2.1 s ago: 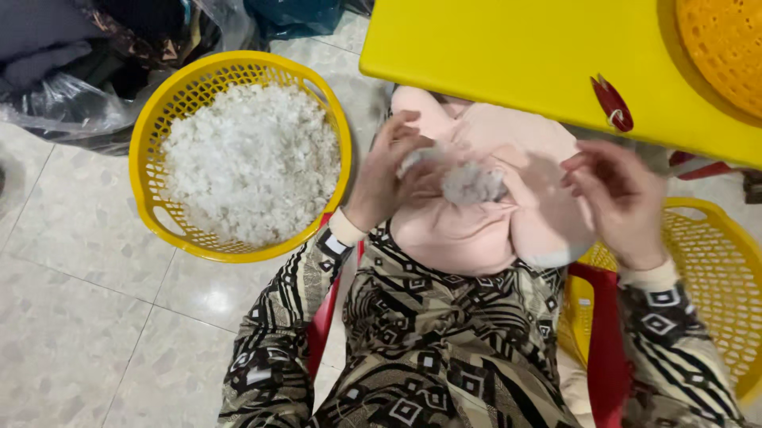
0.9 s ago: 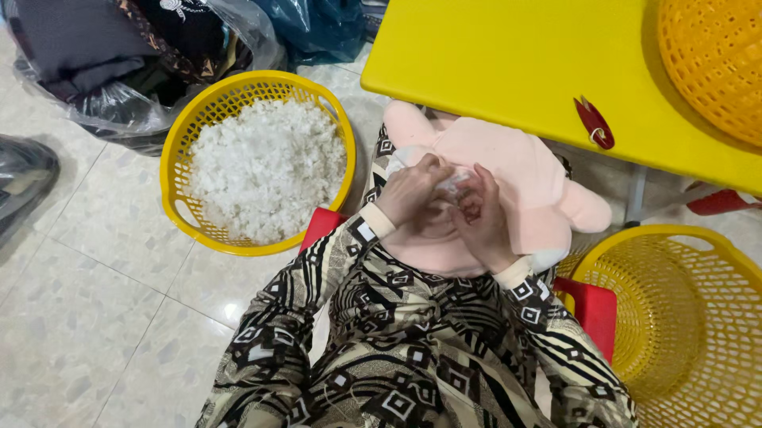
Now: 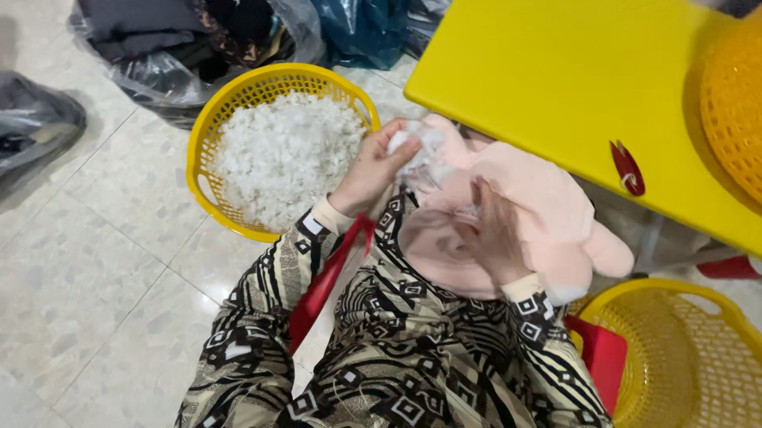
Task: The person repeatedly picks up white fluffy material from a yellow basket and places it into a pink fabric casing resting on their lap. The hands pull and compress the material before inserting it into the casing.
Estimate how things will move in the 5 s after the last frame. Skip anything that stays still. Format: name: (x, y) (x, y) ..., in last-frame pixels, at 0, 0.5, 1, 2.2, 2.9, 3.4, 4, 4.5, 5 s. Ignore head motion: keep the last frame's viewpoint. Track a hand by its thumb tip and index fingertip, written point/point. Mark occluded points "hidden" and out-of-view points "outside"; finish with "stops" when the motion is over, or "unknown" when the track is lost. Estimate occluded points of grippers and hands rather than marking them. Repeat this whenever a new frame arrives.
pink plush toy casing: (506, 220) (485, 201) stops
clump of white stuffing: (417, 150) (318, 172) (268, 175) (273, 189) (275, 183) (265, 186) (280, 176) (249, 140) hidden
left hand: (418, 142)/(425, 132) (312, 177)/(317, 172) (275, 190)/(265, 175) (272, 197)/(270, 188) (273, 194)/(272, 178) (264, 194)/(264, 178) (269, 183)/(269, 175) (249, 144)/(247, 142) (368, 127)/(358, 99)
right hand: (455, 221)/(482, 176) (332, 161)/(326, 152) (274, 175)/(263, 152) (284, 168)/(285, 168) (270, 164)/(269, 161) (320, 115)/(322, 112) (291, 153)/(291, 151) (315, 120)/(317, 90) (520, 126)/(543, 92)

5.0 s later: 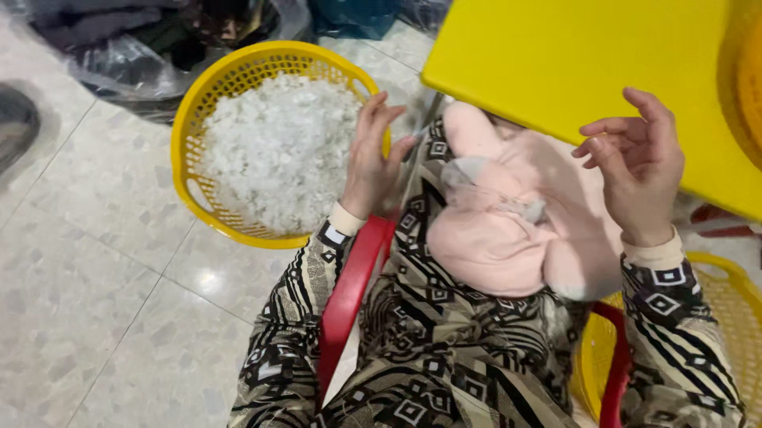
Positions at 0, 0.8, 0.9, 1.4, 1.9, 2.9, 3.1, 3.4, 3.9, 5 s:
pink plush toy casing: (530, 212) (560, 227) (559, 230) (559, 231) (564, 228) (568, 219) (580, 223) (583, 233) (556, 223) (580, 227)
clump of white stuffing: hidden (527, 226) (527, 226) (537, 222) (546, 222) (547, 210) (554, 207) (553, 217) (567, 256) (548, 206)
left hand: (408, 142)/(398, 112) (493, 245)/(474, 170) (502, 241)/(479, 171) (496, 259)/(495, 180) (529, 225)/(544, 211) (543, 210)/(550, 198) (549, 210)/(557, 203) (561, 211)/(575, 211) (550, 273)/(583, 277) (560, 247)/(573, 174)
right hand: (592, 141)/(621, 103) (533, 245)/(553, 205) (524, 250)/(549, 204) (558, 220)/(561, 219) (568, 228)/(567, 217) (562, 219)/(566, 207) (562, 221)/(571, 194) (571, 213)/(572, 201) (555, 191)/(554, 192) (558, 216)/(558, 196)

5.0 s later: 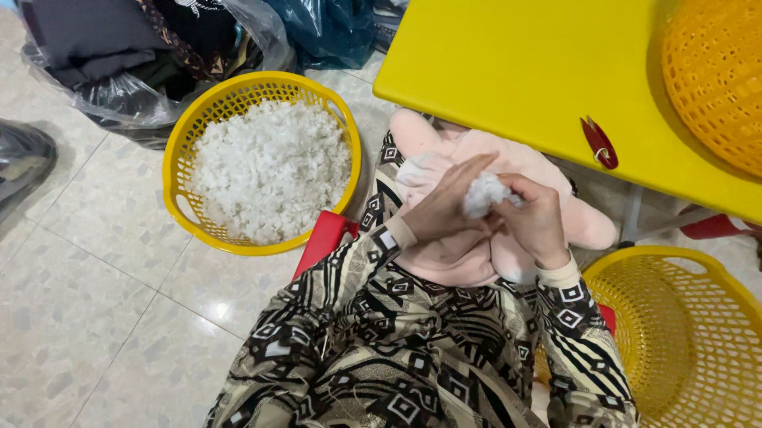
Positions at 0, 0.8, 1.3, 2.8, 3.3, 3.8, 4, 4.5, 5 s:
pink plush toy casing: (495, 204) (501, 206) (500, 210) (467, 195) stops
clump of white stuffing: (486, 194) (480, 165) (395, 88) (251, 198) (275, 204) (248, 192) (242, 194) (268, 187) (278, 185)
left hand: (492, 229)/(493, 159) (477, 174)/(483, 146) (404, 105)/(407, 84) (251, 208)/(257, 209) (266, 189)/(260, 183) (265, 199)/(261, 200) (264, 201)/(255, 196) (251, 189)/(242, 172) (268, 192)/(267, 183)
right hand: (496, 202)/(493, 183) (462, 212)/(469, 193) (474, 212)/(485, 168) (271, 133)/(266, 100) (272, 178)/(263, 174) (247, 141)/(249, 142) (241, 106)/(236, 97) (285, 193)/(277, 170) (282, 192)/(277, 177)

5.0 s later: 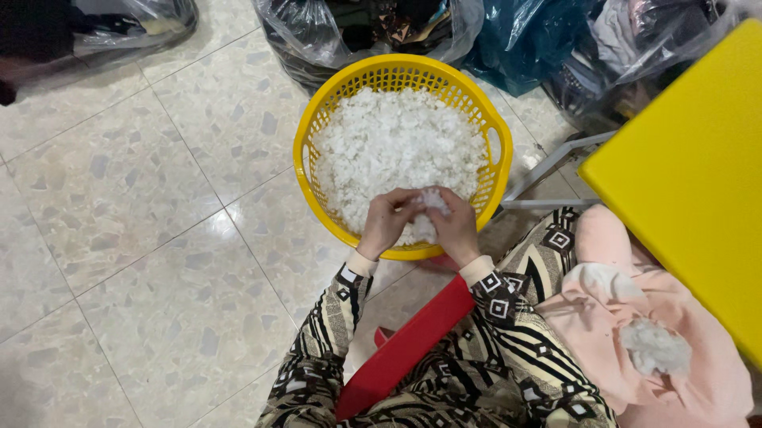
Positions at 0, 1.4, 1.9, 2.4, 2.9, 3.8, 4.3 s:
clump of white stuffing: (430, 202) (430, 184) (431, 198) (399, 208) (400, 198) (407, 207) (406, 206)
left hand: (420, 205)/(422, 194) (416, 97)/(415, 93) (439, 209)/(439, 201) (408, 216)/(407, 202) (409, 204)/(407, 194) (412, 215)/(413, 200) (407, 209)/(413, 192)
right hand: (429, 210)/(430, 192) (434, 203)/(435, 201) (451, 202)/(448, 191) (445, 160)/(461, 122) (438, 195)/(434, 189) (463, 161)/(459, 161) (430, 192)/(429, 188)

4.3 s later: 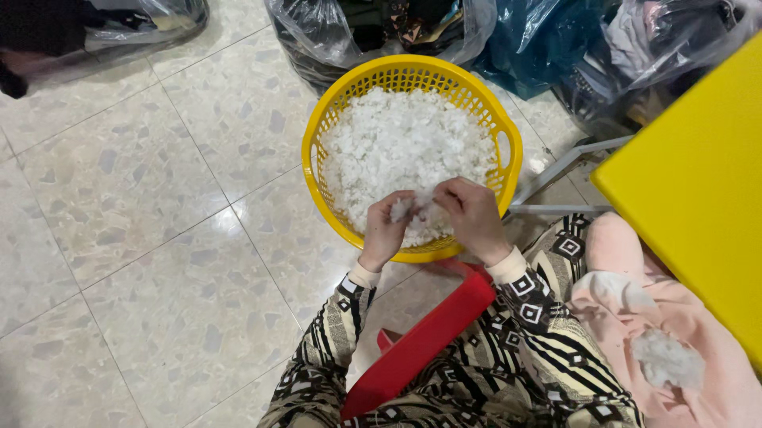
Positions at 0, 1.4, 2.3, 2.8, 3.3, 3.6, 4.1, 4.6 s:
clump of white stuffing: (413, 208) (412, 191) (417, 191) (385, 182) (388, 156) hidden hidden hidden
left hand: (414, 211)/(420, 193) (402, 202)/(402, 184) (392, 193)/(400, 169) (359, 173)/(375, 155) (386, 162)/(392, 149) (425, 146)/(405, 89) (380, 154)/(355, 125) (330, 191)/(293, 186)
right hand: (438, 194)/(437, 190) (420, 203)/(421, 180) (436, 189)/(432, 174) (455, 187)/(464, 180) (501, 149)/(513, 143) (475, 160)/(494, 108) (574, 192)/(594, 149) (442, 248)/(439, 239)

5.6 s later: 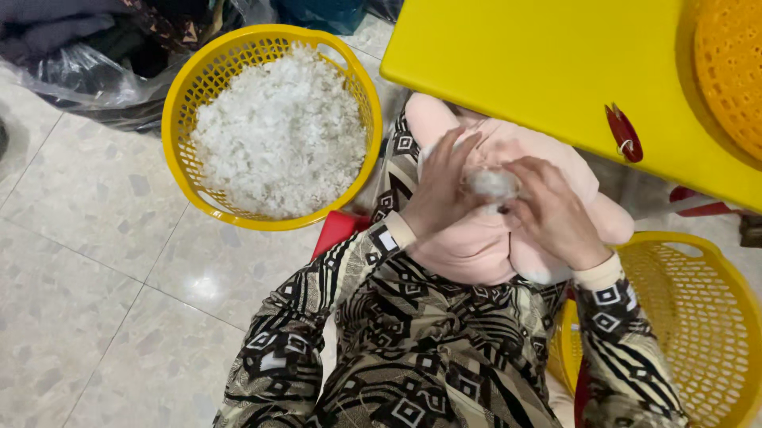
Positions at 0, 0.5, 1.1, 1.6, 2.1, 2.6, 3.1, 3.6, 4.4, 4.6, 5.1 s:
pink plush toy casing: (510, 200) (519, 195) (535, 196) (538, 192) (530, 194) (535, 191) (525, 200) stops
clump of white stuffing: (492, 184) (491, 189) (545, 188) (531, 172) (490, 146) (426, 80) (301, 106) (294, 130) (270, 149) (285, 156) (265, 135)
left hand: (495, 203)/(481, 130) (484, 227)/(464, 144) (523, 240)/(514, 142) (519, 167)/(531, 155) (480, 125)/(478, 118) (394, 53)/(397, 55) (292, 91)/(280, 81) (315, 135)/(304, 123) (301, 153)/(298, 144) (297, 157)/(294, 150) (252, 145)/(264, 126)
right hand: (508, 203)/(508, 168) (518, 193)/(507, 174) (566, 190)/(564, 178) (504, 202)/(572, 128) (509, 187)/(507, 179) (494, 203)/(512, 190) (520, 185)/(528, 137) (293, 100)/(292, 98) (291, 102)/(294, 103) (299, 65)/(305, 71) (276, 155)/(279, 103)

